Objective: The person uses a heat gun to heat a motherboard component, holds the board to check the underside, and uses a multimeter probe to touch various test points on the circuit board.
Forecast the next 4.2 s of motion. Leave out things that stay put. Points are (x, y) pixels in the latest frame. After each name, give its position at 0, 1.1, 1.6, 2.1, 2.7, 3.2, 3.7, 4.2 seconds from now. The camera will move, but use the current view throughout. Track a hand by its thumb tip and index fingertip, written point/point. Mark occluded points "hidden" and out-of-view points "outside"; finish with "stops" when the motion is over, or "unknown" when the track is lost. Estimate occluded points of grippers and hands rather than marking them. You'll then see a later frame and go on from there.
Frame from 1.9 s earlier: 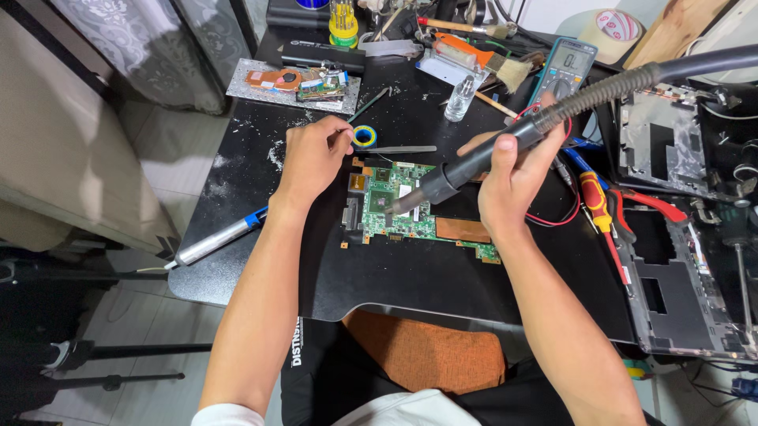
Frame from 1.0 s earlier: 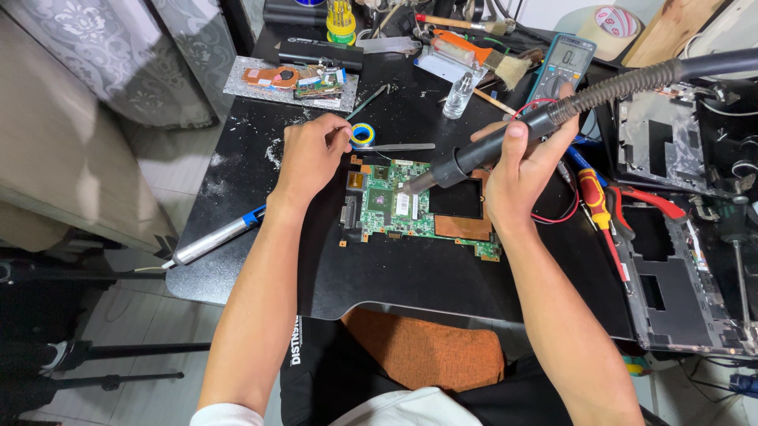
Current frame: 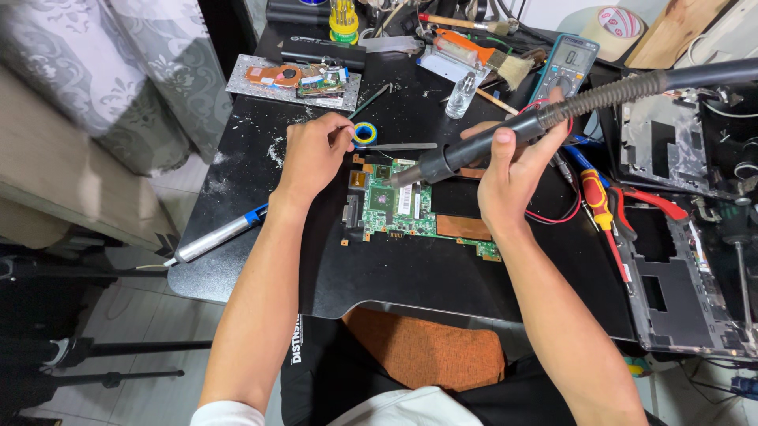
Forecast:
black heat gun with hose: (480, 147) (500, 136) (515, 134) (521, 132) (483, 143) (482, 150) (476, 156) (490, 155)
right hand: (504, 128)/(552, 97) (527, 114)/(582, 90) (547, 108)/(599, 87) (561, 116)/(615, 91) (512, 126)/(567, 93) (507, 133)/(555, 95) (501, 133)/(544, 93) (518, 127)/(559, 91)

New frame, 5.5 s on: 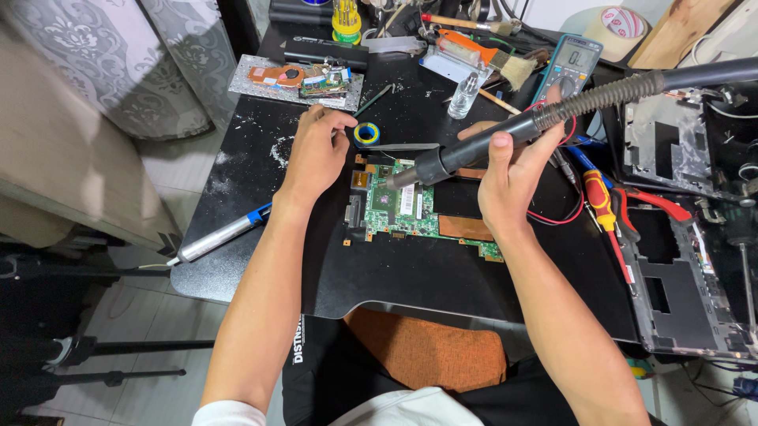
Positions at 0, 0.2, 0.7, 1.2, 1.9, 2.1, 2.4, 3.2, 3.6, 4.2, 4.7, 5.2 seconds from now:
black heat gun with hose: (478, 147) (489, 141) (526, 129) (506, 134) (507, 131) (508, 132) (506, 132) (522, 129) (526, 129) (519, 130) (537, 128) (543, 126)
right hand: (501, 132)/(550, 95) (517, 123)/(565, 91) (560, 107)/(612, 84) (534, 112)/(585, 88) (535, 111)/(588, 86) (535, 112)/(589, 87) (534, 110)/(589, 86) (552, 106)/(609, 85) (560, 102)/(615, 83) (550, 106)/(605, 83) (571, 102)/(628, 82) (578, 100)/(634, 80)

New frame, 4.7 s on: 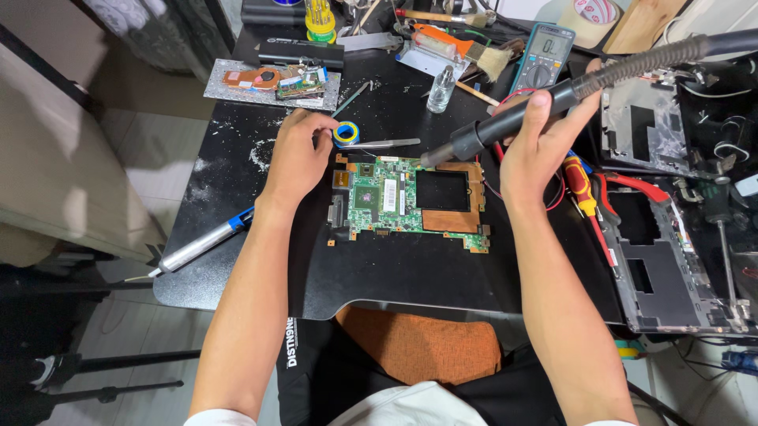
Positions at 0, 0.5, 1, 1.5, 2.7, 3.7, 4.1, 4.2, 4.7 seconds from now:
black heat gun with hose: (512, 122) (517, 119) (517, 119) (516, 121) (507, 126) (502, 135) stops
right hand: (542, 95)/(596, 71) (549, 92)/(602, 69) (551, 89)/(602, 70) (549, 91)/(600, 71) (537, 93)/(588, 69) (529, 96)/(572, 69) (525, 97)/(561, 69) stops

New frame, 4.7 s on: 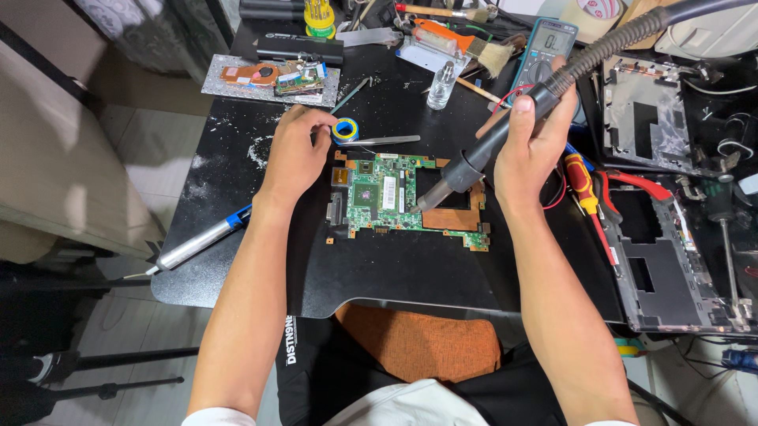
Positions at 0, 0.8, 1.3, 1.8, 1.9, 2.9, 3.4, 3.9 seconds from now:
black heat gun with hose: (499, 137) (501, 137) (497, 137) (509, 133) (506, 134) (500, 135) (518, 131) (497, 141)
right hand: (524, 97)/(558, 65) (528, 97)/(562, 66) (524, 99)/(561, 67) (541, 94)/(578, 66) (539, 94)/(573, 65) (526, 95)/(559, 67) (548, 93)/(588, 64) (520, 101)/(550, 68)

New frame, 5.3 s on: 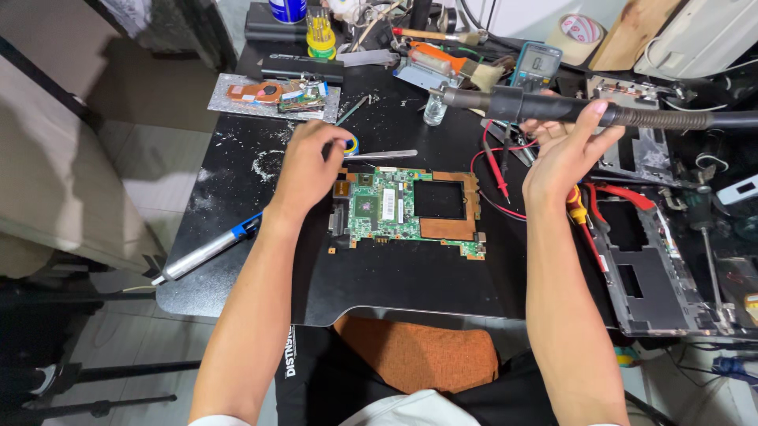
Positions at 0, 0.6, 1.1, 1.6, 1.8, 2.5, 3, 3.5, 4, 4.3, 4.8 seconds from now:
black heat gun with hose: (548, 108) (568, 102) (574, 98) (567, 101) (568, 101) (566, 105) (556, 101) (541, 104) (545, 106) (527, 111) (513, 106)
green laptop motherboard: (404, 209) (404, 209) (420, 205) (420, 203) (417, 206) (437, 194) (388, 170) (372, 206) (435, 213) (434, 218) (435, 211)
left hand: (343, 144)/(349, 138) (467, 213)/(467, 183) (489, 266)/(495, 188) (488, 269)/(499, 200) (489, 271)/(497, 203) (517, 263)/(532, 171) (398, 190)/(386, 92) (328, 257)/(311, 165) (373, 273)/(362, 194) (366, 276)/(362, 198) (364, 261)/(356, 177)
right hand: (605, 105)/(607, 96) (617, 109)/(615, 109) (621, 104)/(614, 108) (613, 103)/(609, 106) (613, 103)/(608, 106) (614, 106)/(610, 106) (606, 106)/(608, 99) (594, 105)/(591, 98) (593, 105)/(597, 98) (578, 100)/(574, 94) (526, 109)/(525, 94)

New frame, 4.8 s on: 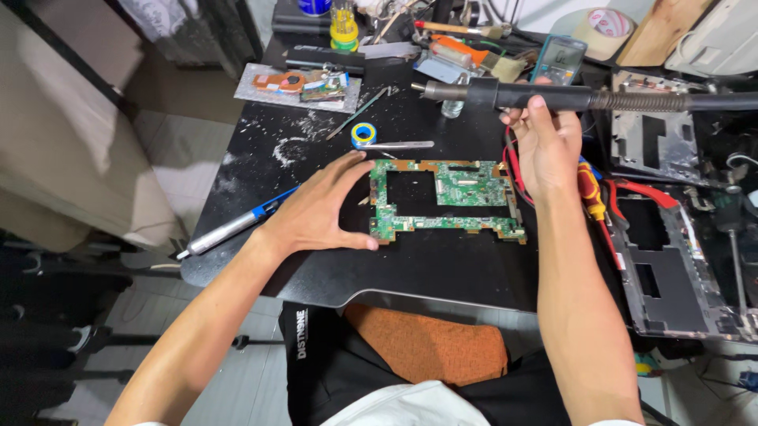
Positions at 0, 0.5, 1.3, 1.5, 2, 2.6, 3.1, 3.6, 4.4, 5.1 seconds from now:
black heat gun with hose: (527, 96) (584, 119) (571, 113) (571, 112) (586, 111) (589, 121) (565, 123) (543, 124) (551, 121) (578, 116)
left hand: (373, 245)/(368, 163) (383, 104)/(382, 96) (386, 129)/(386, 120) (387, 133)/(385, 124) (391, 146)/(383, 127) stops
right hand: (540, 99)/(540, 84) (615, 94)/(616, 85) (588, 84)/(617, 61) (586, 86)/(613, 62) (605, 83)/(644, 60) (605, 90)/(634, 64) (575, 93)/(608, 57) (549, 94)/(577, 60) (561, 93)/(592, 58) (597, 86)/(637, 59)

